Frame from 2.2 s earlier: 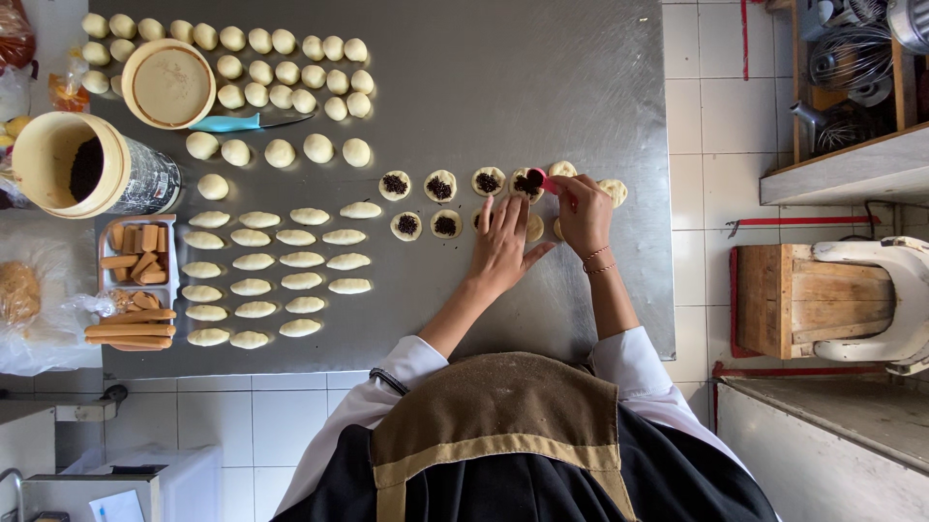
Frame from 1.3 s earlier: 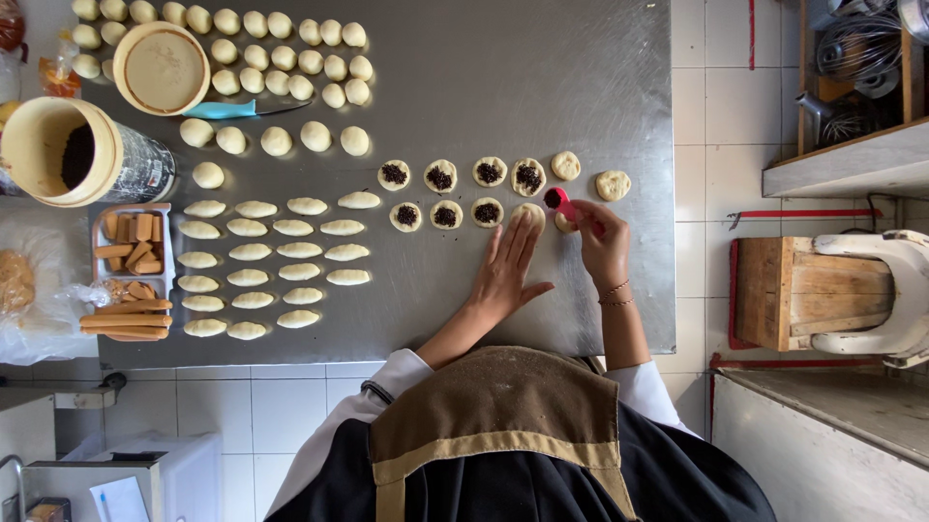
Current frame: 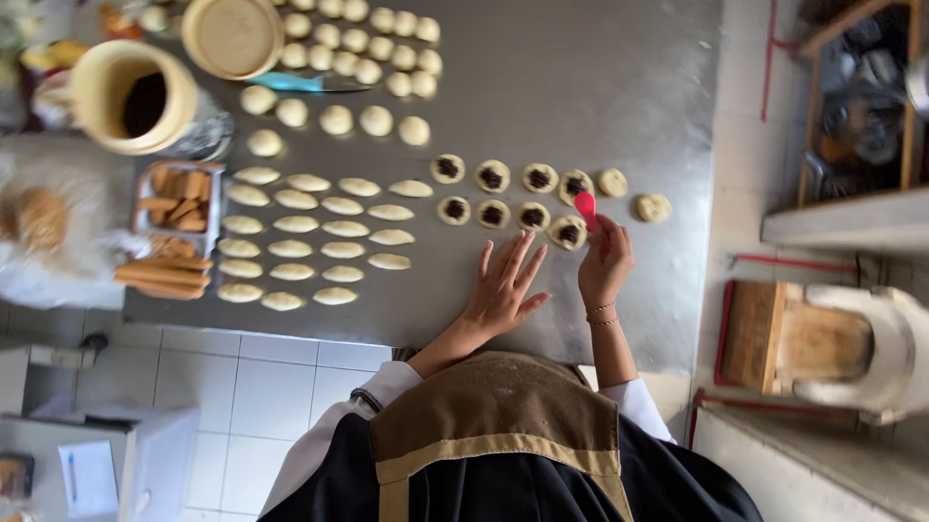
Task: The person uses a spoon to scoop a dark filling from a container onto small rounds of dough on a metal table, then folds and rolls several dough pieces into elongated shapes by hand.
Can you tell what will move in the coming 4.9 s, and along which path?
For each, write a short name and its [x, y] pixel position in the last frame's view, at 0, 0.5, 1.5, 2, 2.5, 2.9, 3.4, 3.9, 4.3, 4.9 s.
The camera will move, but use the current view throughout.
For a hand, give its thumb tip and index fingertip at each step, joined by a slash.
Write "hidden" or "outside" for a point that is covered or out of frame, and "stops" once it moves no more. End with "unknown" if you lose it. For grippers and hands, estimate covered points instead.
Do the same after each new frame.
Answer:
pink plastic spoon: [586, 209] [141, 87] [311, 99] [620, 158] [653, 178] [645, 181] [620, 186] [614, 182] [629, 185] [634, 221]
left hand: [548, 297]/[543, 249] [358, 266]/[325, 232] [419, 275]/[415, 239] [601, 221]/[595, 170] [617, 235]/[603, 178] [610, 235]/[598, 177] [613, 245]/[598, 186] [614, 247]/[601, 185] [607, 260]/[596, 212] [613, 293]/[610, 231]
right hand: [597, 227]/[595, 214] [175, 91]/[153, 82] [333, 98]/[320, 92] [634, 171]/[627, 161] [667, 187]/[657, 179] [659, 191]/[650, 182] [633, 195]/[627, 186] [631, 195]/[623, 184] [643, 196]/[639, 187] [644, 236]/[639, 227]

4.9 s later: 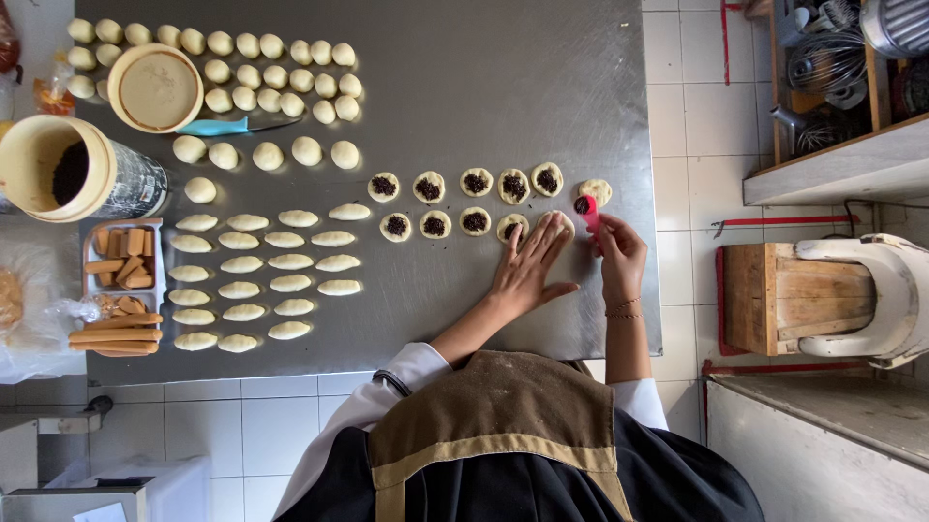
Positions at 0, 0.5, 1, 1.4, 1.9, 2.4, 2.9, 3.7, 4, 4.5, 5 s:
pink plastic spoon: [589, 213] [571, 206] [568, 227] [575, 214] [214, 173] [126, 174] [283, 157] [650, 209] [617, 198] [630, 184] [396, 211]
left hand: [579, 290]/[564, 228] [566, 298]/[550, 233] [560, 294]/[547, 240] [549, 293]/[535, 243] [373, 298]/[349, 269] [281, 327]/[256, 305] [364, 306]/[359, 275] [600, 249]/[593, 184] [596, 245]/[590, 192] [597, 252]/[585, 205] [393, 219]/[415, 215]
right hand: [601, 227]/[596, 217] [583, 215]/[576, 211] [585, 235]/[580, 229] [592, 230]/[585, 224] [210, 181]/[194, 177] [102, 173]/[97, 173] [286, 163]/[272, 156] [663, 222]/[659, 214] [631, 209]/[628, 201] [640, 206]/[633, 195] [401, 248]/[410, 225]

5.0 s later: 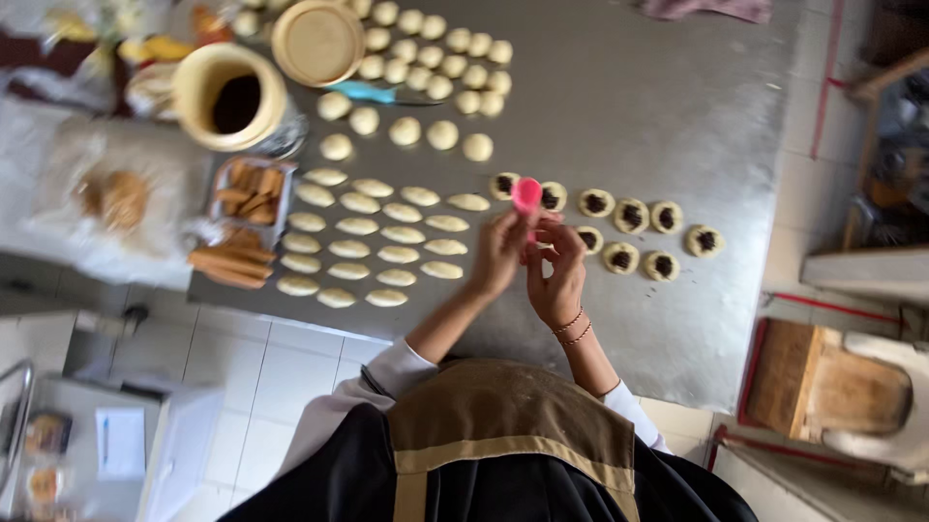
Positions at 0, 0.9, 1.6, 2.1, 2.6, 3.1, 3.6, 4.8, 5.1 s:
pink plastic spoon: [528, 206] [213, 85] stops
dough piece with dark filling: [505, 186] [508, 185] [506, 186] [506, 185] [508, 183] [502, 194] [499, 187] [505, 209] [504, 281]
left hand: [529, 213]/[544, 215] [500, 179]/[512, 158] [499, 175]/[505, 172] [502, 176]/[506, 174] [499, 189]/[500, 186] [489, 218]/[497, 202] [487, 213]/[496, 186] [502, 208]/[519, 178] [506, 290]/[515, 268]
right hand: [533, 242]/[554, 224] [522, 176]/[520, 168] [515, 187]/[521, 177] [517, 184]/[519, 181] [511, 198]/[512, 193] [488, 227]/[500, 197] [496, 218]/[505, 194] [505, 218]/[511, 195] [505, 294]/[514, 272]

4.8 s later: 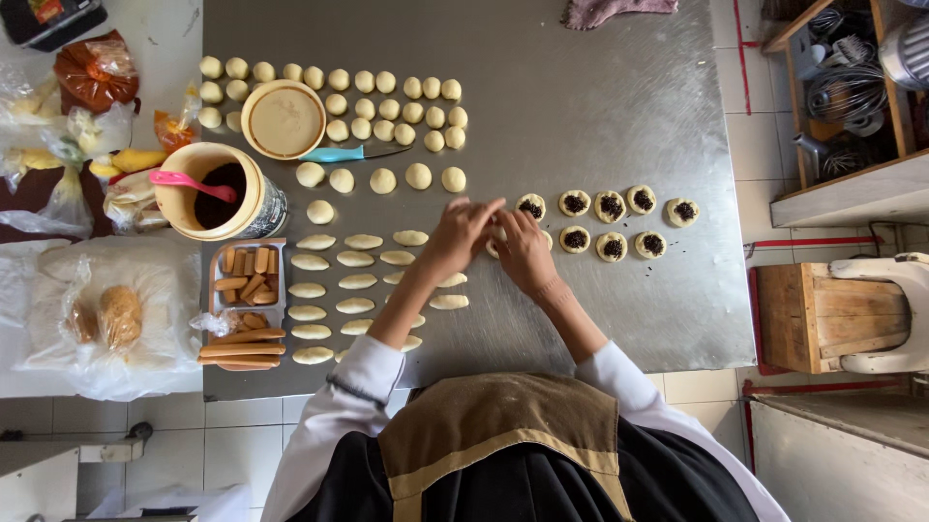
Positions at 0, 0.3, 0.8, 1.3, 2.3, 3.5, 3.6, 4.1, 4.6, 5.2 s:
dough piece with dark filling: [496, 232] [512, 299] [512, 303] [512, 305] [494, 331] [718, 238] [722, 236] [727, 240] stops
left hand: [493, 231]/[502, 200] [516, 307]/[520, 284] [508, 330]/[511, 312] [499, 346]/[498, 332] [481, 340]/[496, 320] [515, 299]/[517, 278] [515, 299]/[516, 278] [525, 304]/[527, 283] [522, 301]/[525, 282] [503, 233]/[501, 226]
right hand: [497, 240]/[498, 217] [516, 311]/[519, 288] [524, 327]/[518, 308] [511, 343]/[511, 317] [495, 349]/[506, 311] [705, 237]/[731, 221] [681, 240]/[691, 235] [649, 265]/[657, 265] [720, 225]/[729, 231] [544, 233]/[542, 231]

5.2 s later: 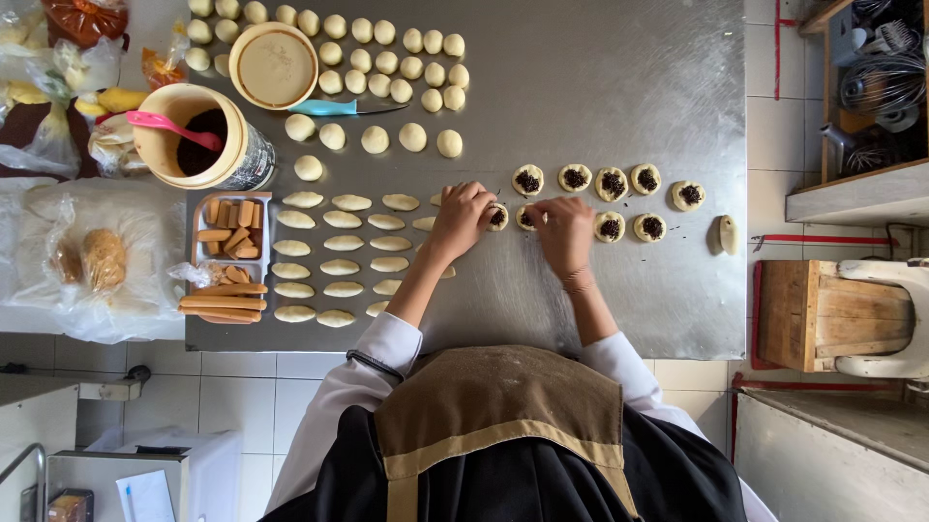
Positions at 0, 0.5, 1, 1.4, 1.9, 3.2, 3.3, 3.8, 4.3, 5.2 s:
dough piece with dark filling: [495, 216] [494, 215] [491, 216] [491, 215] [495, 216] [494, 231] [494, 231] [494, 235] [479, 259] [715, 235]
left hand: [495, 209]/[493, 201] [491, 209]/[492, 203] [490, 211]/[492, 202] [488, 208]/[490, 202] [491, 216]/[492, 216] [486, 269]/[492, 243] [488, 270]/[493, 244] [482, 241]/[498, 204] [471, 270]/[476, 238] [507, 246]/[506, 225]
right hand: [536, 211]/[534, 210] [493, 214]/[501, 205] [497, 213]/[504, 209] [491, 224]/[502, 210] [502, 229]/[500, 217] [498, 271]/[498, 240] [498, 270]/[498, 239] [494, 246]/[502, 209] [479, 272]/[491, 228] [654, 212]/[658, 200]

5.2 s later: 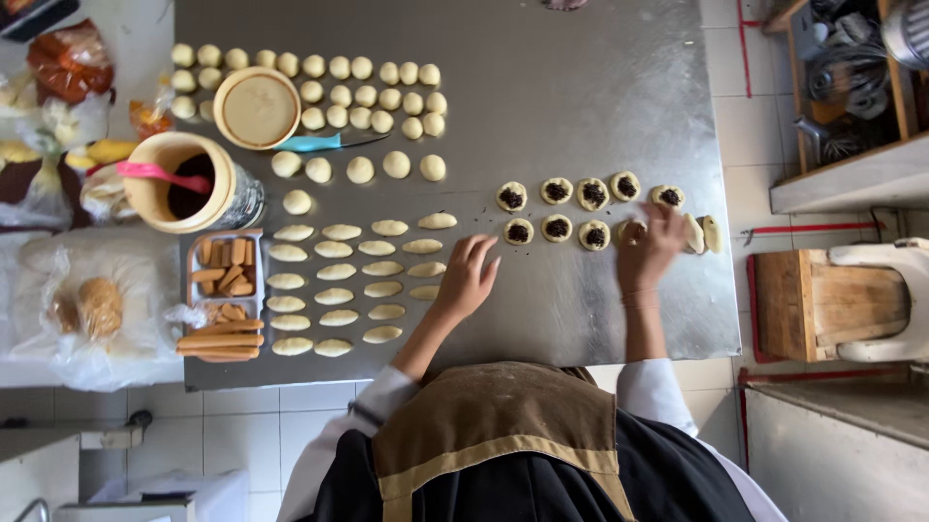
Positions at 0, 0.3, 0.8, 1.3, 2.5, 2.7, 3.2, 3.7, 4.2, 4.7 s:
left hand: [496, 261]/[493, 240] [512, 225]/[509, 208] [519, 228]/[517, 213] [520, 231]/[518, 222] [521, 270]/[520, 249] [519, 267]/[520, 238] [511, 274]/[517, 252] [508, 263]/[513, 238] [509, 249]/[517, 219] [502, 264]/[514, 229]
right hand: [635, 217]/[638, 205] [526, 227]/[525, 216] [523, 231]/[526, 218] [519, 231]/[533, 225] [530, 273]/[531, 246] [530, 268]/[535, 240] [524, 274]/[524, 246] [528, 267]/[526, 243] [515, 255]/[525, 220] [520, 259]/[538, 219]

